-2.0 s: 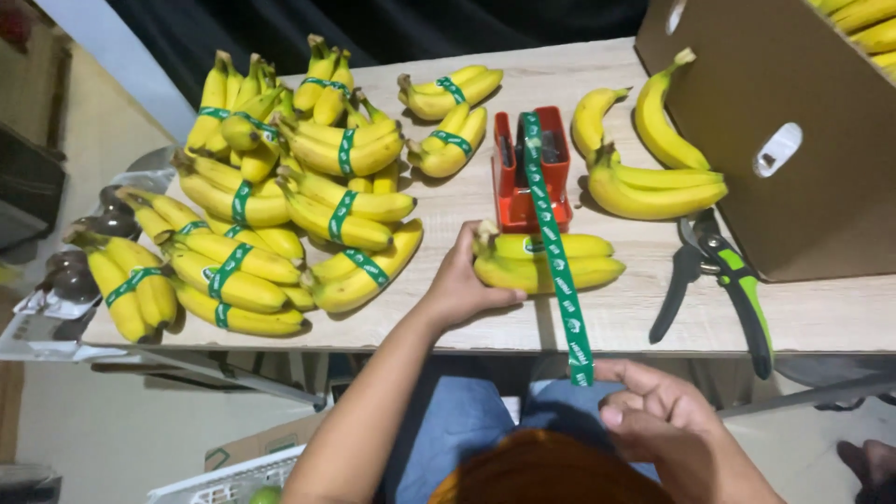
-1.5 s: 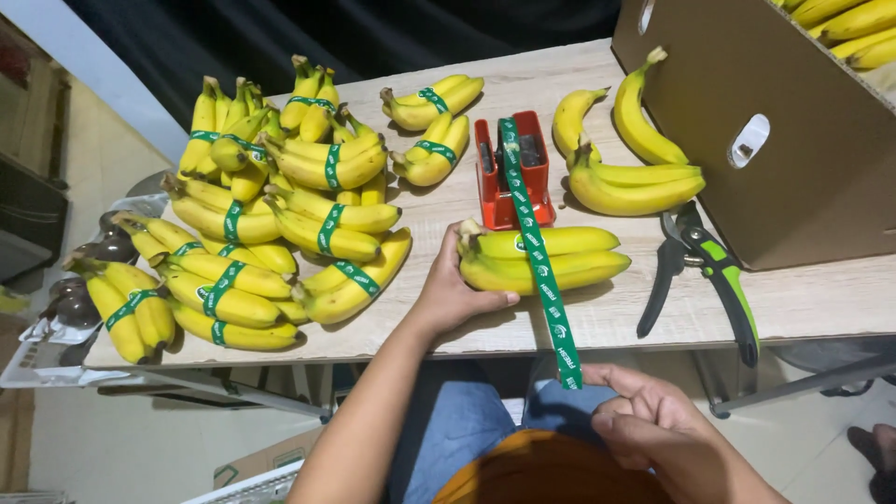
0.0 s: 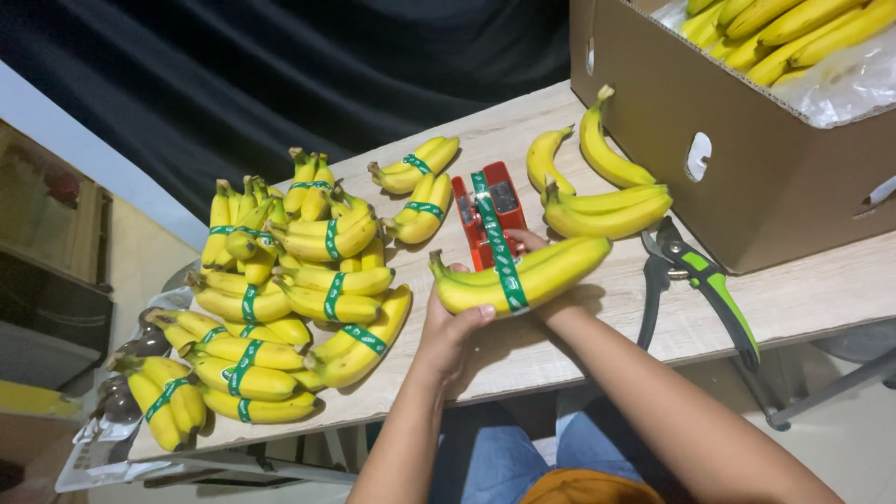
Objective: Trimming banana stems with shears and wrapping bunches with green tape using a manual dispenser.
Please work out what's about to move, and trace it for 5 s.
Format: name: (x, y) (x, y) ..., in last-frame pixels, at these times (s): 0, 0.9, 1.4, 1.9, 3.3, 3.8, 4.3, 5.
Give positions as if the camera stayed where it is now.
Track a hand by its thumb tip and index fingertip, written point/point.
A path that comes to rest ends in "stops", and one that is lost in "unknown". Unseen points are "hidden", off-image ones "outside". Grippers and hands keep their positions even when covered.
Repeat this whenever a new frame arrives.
yellow banana bunch with sticker: (521, 279) (524, 332) (518, 334) (542, 388) (493, 355) (494, 447) (460, 133) (493, 131)
green printed tape: (497, 241) (500, 268) (497, 268) (528, 357) (485, 204) stops
left hand: (496, 312)/(465, 270) (492, 368)/(469, 323) (483, 366)/(462, 321) (506, 440)/(464, 357) (480, 410)/(418, 359) (456, 483)/(437, 380) (470, 376)/(451, 330) (470, 358)/(485, 355)
right hand: (504, 254)/(495, 240) (498, 258)/(489, 250) (500, 259)/(487, 255) (508, 285)/(499, 282) (509, 391)/(515, 403) (561, 431)/(513, 391) (515, 134)/(505, 122) (539, 105)/(545, 96)

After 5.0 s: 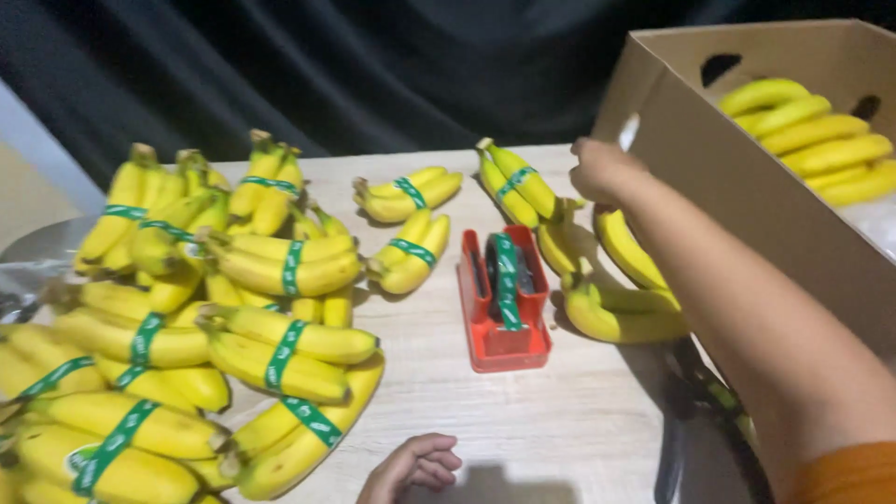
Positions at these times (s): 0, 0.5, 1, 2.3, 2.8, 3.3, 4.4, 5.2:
yellow banana bunch: (622, 312) (602, 304) (519, 417) (482, 430) (518, 417) (526, 405) (550, 413) (534, 396)
green printed tape: (505, 280) (505, 280) (505, 280) (505, 280) (505, 280) (511, 278) (550, 413) (523, 340)
left hand: (440, 458)/(453, 448) outside/(453, 444) (533, 473)/(490, 368) (469, 421)/(437, 364) (505, 475)/(472, 380) (521, 460)/(491, 375) (528, 466)/(494, 386) (553, 433)/(519, 376)
right hand: (576, 175)/(580, 165) (627, 351)/(611, 289) (568, 496)/(543, 384) (527, 491)/(521, 414) (581, 428)/(566, 378) (517, 306)/(511, 308) outside (553, 416)/(541, 408)

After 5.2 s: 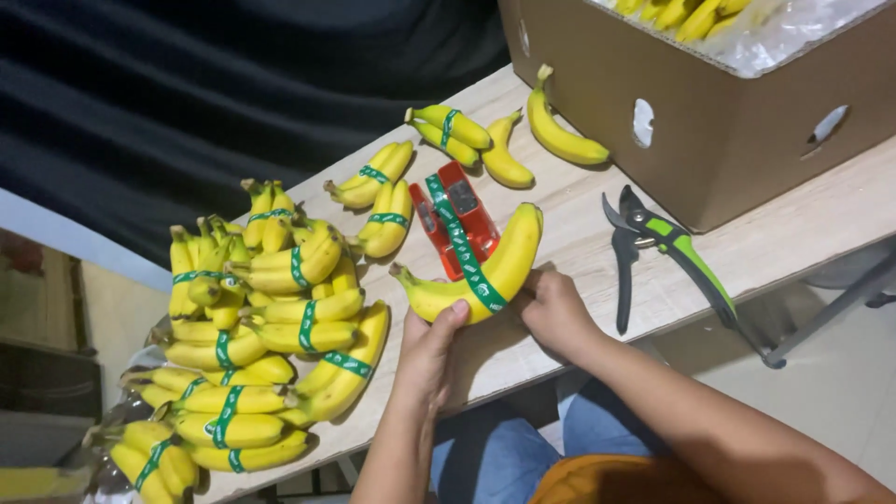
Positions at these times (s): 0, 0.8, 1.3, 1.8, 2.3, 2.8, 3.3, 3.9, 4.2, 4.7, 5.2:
yellow banana bunch: (479, 281) (511, 320) (520, 331) (533, 340) (497, 361) (494, 340) (432, 287) (396, 171) (372, 178) (379, 176) (379, 176)
green printed tape: (462, 245) (479, 267) (478, 273) (509, 321) (443, 206) stops
left hand: (475, 295)/(456, 270) (487, 346)/(463, 312) (493, 360)/(477, 331) (494, 378)/(472, 335) (421, 408)/(424, 359) (432, 379)/(434, 352) (414, 338)/(334, 313) (368, 176)/(347, 158) (349, 199)/(341, 191) (439, 324)/(435, 313) (451, 327)/(449, 317)
right hand: (512, 294)/(505, 293) (481, 256)/(476, 240) (470, 263)/(459, 253) (475, 269)/(475, 266) (525, 339)/(527, 322) (500, 398)/(514, 420) (571, 392)/(558, 394) (673, 326)/(659, 318) (540, 198)/(539, 183) (523, 179)/(532, 157) (525, 185)/(550, 149)

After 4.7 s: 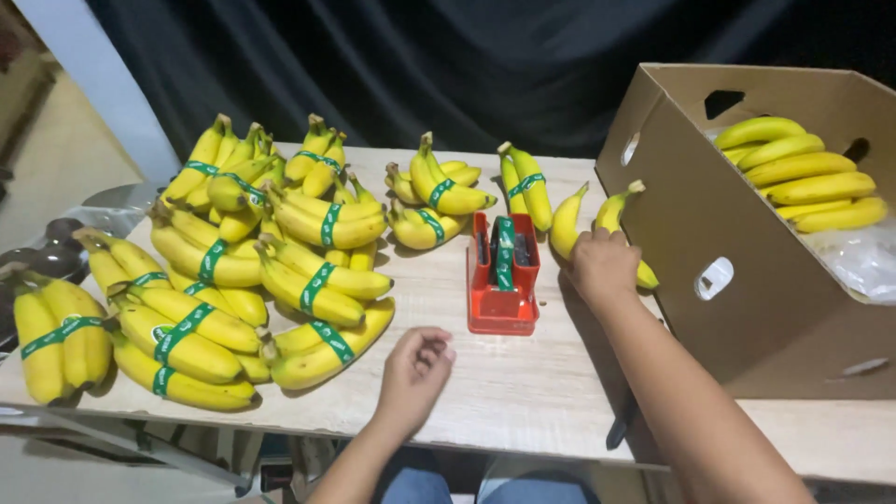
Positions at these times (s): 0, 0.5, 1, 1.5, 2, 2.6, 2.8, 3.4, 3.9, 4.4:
pair of loose bananas: (595, 228) (600, 227) (613, 231) (501, 361) (465, 382) (470, 394) (470, 392) (474, 393) (518, 364) (730, 178)
black and green pruning shears: (620, 424) (620, 424) (620, 424) (620, 424) (677, 382) (603, 465) (586, 455) (561, 432) (617, 409) (812, 251)
left hand: (449, 356)/(451, 344) (461, 366)/(463, 355) (463, 370)/(464, 359) (503, 393)/(525, 342) (448, 389)/(473, 359) (459, 408)/(484, 373) (456, 401)/(484, 373) (462, 404)/(492, 379) (523, 369)/(538, 357) (753, 168)/(742, 178)
right hand: (574, 264)/(590, 250) (575, 271)/(610, 252) (592, 283)/(626, 263) (521, 466)/(538, 413) (630, 438)/(671, 418) outside/(589, 483) outside/(577, 481) (553, 496)/(543, 448) (618, 462)/(626, 437) (802, 277)/(835, 280)

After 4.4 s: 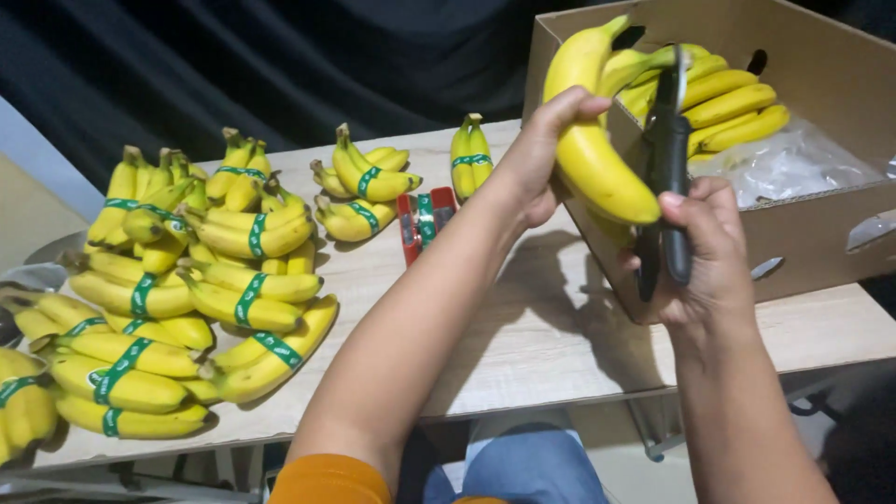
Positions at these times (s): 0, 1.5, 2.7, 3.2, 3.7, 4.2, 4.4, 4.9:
pair of loose bananas: (596, 119) (408, 350) (397, 342) (427, 348) (433, 340) (449, 327) (430, 327) (436, 330)
black and green pruning shears: (666, 175) (568, 282) (579, 287) stops
left hand: (599, 106)/(603, 117) (360, 340)/(422, 331) (399, 362)/(410, 329) (443, 387)/(410, 311) (440, 371)/(410, 297) (441, 356)/(410, 296) stops
right hand: (664, 201)/(696, 197) (543, 323)/(556, 306) (431, 404)/(431, 366) (475, 391)/(450, 335) (489, 374)/(459, 324) (468, 285)/(471, 265) (460, 358)/(455, 306) (473, 364)/(470, 324)

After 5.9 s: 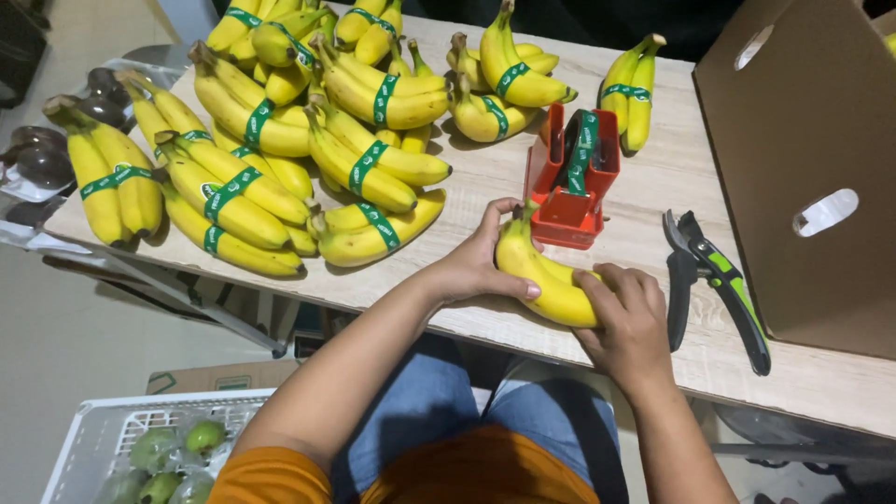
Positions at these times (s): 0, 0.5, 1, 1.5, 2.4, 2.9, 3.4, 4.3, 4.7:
pair of loose bananas: (540, 277) (553, 274) (563, 269) (558, 268) (582, 292) (584, 274) (592, 272) (577, 259) (576, 316)
green printed tape: (581, 153) (581, 153) (581, 154) (586, 152) (589, 278) (598, 276) (586, 218) (571, 206) (561, 239)
left hand: (534, 303)/(526, 216) (537, 301)/(526, 222) (545, 303)/(535, 219) (547, 302)/(535, 221) (557, 319)/(537, 244) (564, 302)/(536, 244) (582, 270)/(552, 251) (561, 253)/(546, 235) (544, 309)/(537, 283)
right hand: (568, 314)/(577, 274) (583, 320)/(601, 259) (583, 184)/(580, 199) (583, 182)/(578, 187) (593, 419)/(572, 413) (602, 415)/(589, 430) (585, 326)/(581, 350) (576, 267)/(590, 227) (574, 224)/(576, 209)

